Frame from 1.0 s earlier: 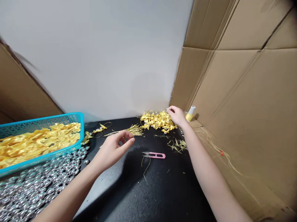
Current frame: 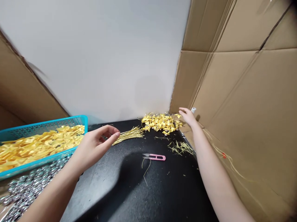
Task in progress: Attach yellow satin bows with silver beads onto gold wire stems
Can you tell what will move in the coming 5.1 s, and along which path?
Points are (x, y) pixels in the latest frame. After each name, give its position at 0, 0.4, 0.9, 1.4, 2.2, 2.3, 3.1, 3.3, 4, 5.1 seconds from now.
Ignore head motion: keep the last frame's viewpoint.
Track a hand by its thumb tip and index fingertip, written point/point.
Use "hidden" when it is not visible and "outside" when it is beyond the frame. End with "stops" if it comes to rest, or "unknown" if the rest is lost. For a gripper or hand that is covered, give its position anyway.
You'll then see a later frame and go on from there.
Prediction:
thin gold wire stem: (146, 171) (146, 171) (146, 171) (146, 171) (146, 171) (146, 171) (147, 196) (146, 193) (148, 187) (136, 169)
left hand: (121, 134)/(118, 137) (123, 134)/(119, 138) (100, 132)/(97, 135) (139, 212)/(148, 180) (128, 191)/(133, 171) (124, 183)/(127, 170) (129, 181)/(131, 177) (121, 178)/(122, 175) (131, 178)/(134, 174) (138, 171)/(140, 171)
right hand: (178, 110)/(178, 108) (173, 114)/(174, 112) (178, 107)/(177, 103) (149, 180)/(145, 175) outside outside (167, 202)/(169, 207) (146, 181)/(146, 175) (137, 169)/(142, 169) (136, 167)/(139, 168)

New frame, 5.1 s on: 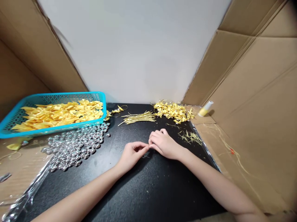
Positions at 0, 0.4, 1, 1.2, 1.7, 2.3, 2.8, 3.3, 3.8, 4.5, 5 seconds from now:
thin gold wire stem: (149, 147) (148, 147) (148, 148) (147, 148) (147, 145) (146, 146) (146, 149) (146, 152) (147, 150) (148, 142) (149, 140)
left hand: (151, 148)/(152, 149) (149, 146)/(149, 150) (147, 145)/(146, 151) (147, 146)/(146, 152) (146, 145)/(145, 151) (147, 147)/(145, 155) (147, 150)/(145, 159) (148, 152)/(145, 161) (148, 150)/(146, 159) (147, 144)/(147, 148) (146, 143)/(145, 147)
right hand: (149, 145)/(151, 147) (149, 145)/(150, 142) (147, 149)/(151, 149) (148, 146)/(150, 147) (150, 144)/(148, 147) (147, 145)/(145, 148) (146, 150)/(147, 151) (146, 153)/(148, 153) (147, 151)/(150, 152) (149, 141)/(149, 142) (151, 139)/(152, 139)

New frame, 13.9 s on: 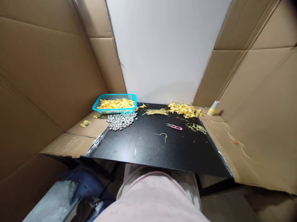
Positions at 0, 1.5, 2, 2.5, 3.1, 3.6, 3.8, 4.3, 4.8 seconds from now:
thin gold wire stem: (164, 134) (164, 134) (166, 130) (166, 126) (165, 128) (165, 129) (165, 129) (166, 130) (166, 131)

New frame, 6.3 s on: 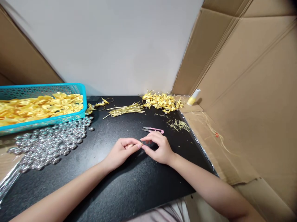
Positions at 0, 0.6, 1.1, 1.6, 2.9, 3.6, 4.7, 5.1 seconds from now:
thin gold wire stem: (142, 144) (142, 145) (142, 144) (145, 142) (139, 140) (135, 135) (137, 142) (137, 142)
pink thread snips: (154, 130) (154, 130) (154, 130) (154, 130) (153, 131) (152, 136) (150, 141) (150, 141)
left hand: (143, 146)/(142, 150) (142, 144)/(139, 151) (142, 144)/(142, 152) (141, 145)/(141, 153) (137, 142)/(139, 147) (136, 136)/(138, 142) (137, 143)/(138, 151) (137, 143)/(138, 151)
right hand: (143, 146)/(141, 144) (143, 147)/(141, 141) (145, 143)/(144, 145) (153, 138)/(152, 135) (150, 134)/(151, 131) (148, 137)/(148, 138) (146, 143)/(147, 145) (146, 142)/(147, 145)

